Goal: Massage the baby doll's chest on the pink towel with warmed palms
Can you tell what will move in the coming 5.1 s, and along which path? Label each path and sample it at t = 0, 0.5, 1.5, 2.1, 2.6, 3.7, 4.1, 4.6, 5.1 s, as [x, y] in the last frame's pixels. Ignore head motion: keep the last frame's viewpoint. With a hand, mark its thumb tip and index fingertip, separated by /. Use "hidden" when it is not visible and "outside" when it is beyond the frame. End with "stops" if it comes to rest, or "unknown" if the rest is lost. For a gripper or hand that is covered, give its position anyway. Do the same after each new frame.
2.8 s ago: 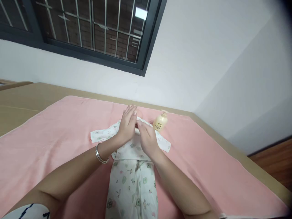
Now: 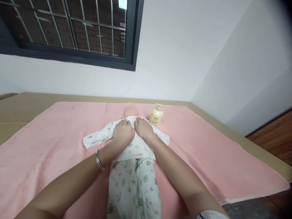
left hand: [129, 126]/[128, 124] [129, 127]/[128, 127] [130, 123]/[129, 119] [130, 123]/[129, 119] [128, 120]/[129, 122] [132, 125]/[129, 119] [130, 122]/[129, 117] [127, 119]/[129, 117] [127, 120]/[129, 117]
right hand: [136, 121]/[135, 122] [135, 122]/[135, 123] [135, 122]/[136, 125] [134, 121]/[136, 123] [132, 123]/[134, 124] [135, 121]/[134, 122] [135, 119]/[133, 120] [132, 122]/[129, 116] [131, 124]/[130, 116]

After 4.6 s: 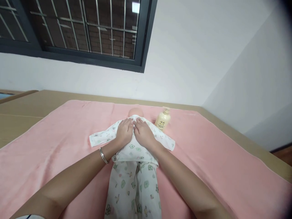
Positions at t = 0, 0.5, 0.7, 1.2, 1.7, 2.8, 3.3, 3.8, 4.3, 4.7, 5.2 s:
left hand: [132, 121]/[135, 119] [132, 122]/[134, 119] [138, 125]/[138, 124] [155, 100]/[158, 104] [151, 103]/[156, 108] [137, 124]/[164, 127] unknown
right hand: [137, 125]/[134, 118] [136, 127]/[136, 118] [144, 122]/[142, 113] [168, 112]/[167, 103] [159, 114]/[163, 107] unknown

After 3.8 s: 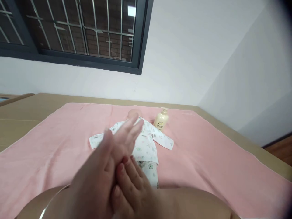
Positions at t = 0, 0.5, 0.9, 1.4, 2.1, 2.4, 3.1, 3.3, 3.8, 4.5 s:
baby doll in white patterned pajamas: [141, 149] [134, 150] [136, 150] [135, 150] [135, 149] [134, 150] [135, 150] [136, 151] [135, 150] [133, 150]
left hand: [101, 130]/[125, 115] [133, 118]/[135, 115] [132, 123]/[134, 120] [131, 124]/[133, 121] [133, 125]/[132, 119] [133, 124]/[132, 120] [134, 126]/[132, 122] [135, 127]/[135, 123] [134, 125]/[134, 120] [133, 123]/[132, 123]
right hand: [105, 211]/[102, 189] [134, 136]/[128, 126] [135, 129]/[133, 122] [133, 132]/[131, 124] [138, 125]/[139, 120] [137, 130]/[138, 125] [137, 127]/[137, 122] [138, 127]/[139, 121] [139, 126]/[136, 120] [135, 132]/[134, 124]

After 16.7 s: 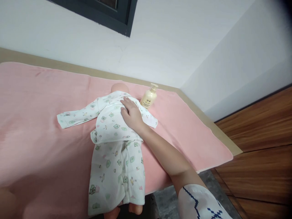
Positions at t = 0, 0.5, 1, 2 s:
baby doll in white patterned pajamas: [118, 131] [119, 130] [125, 129] [125, 129]
right hand: [123, 107]/[119, 100] [122, 107]/[119, 100] [154, 91]/[157, 77] [150, 92]/[153, 82]

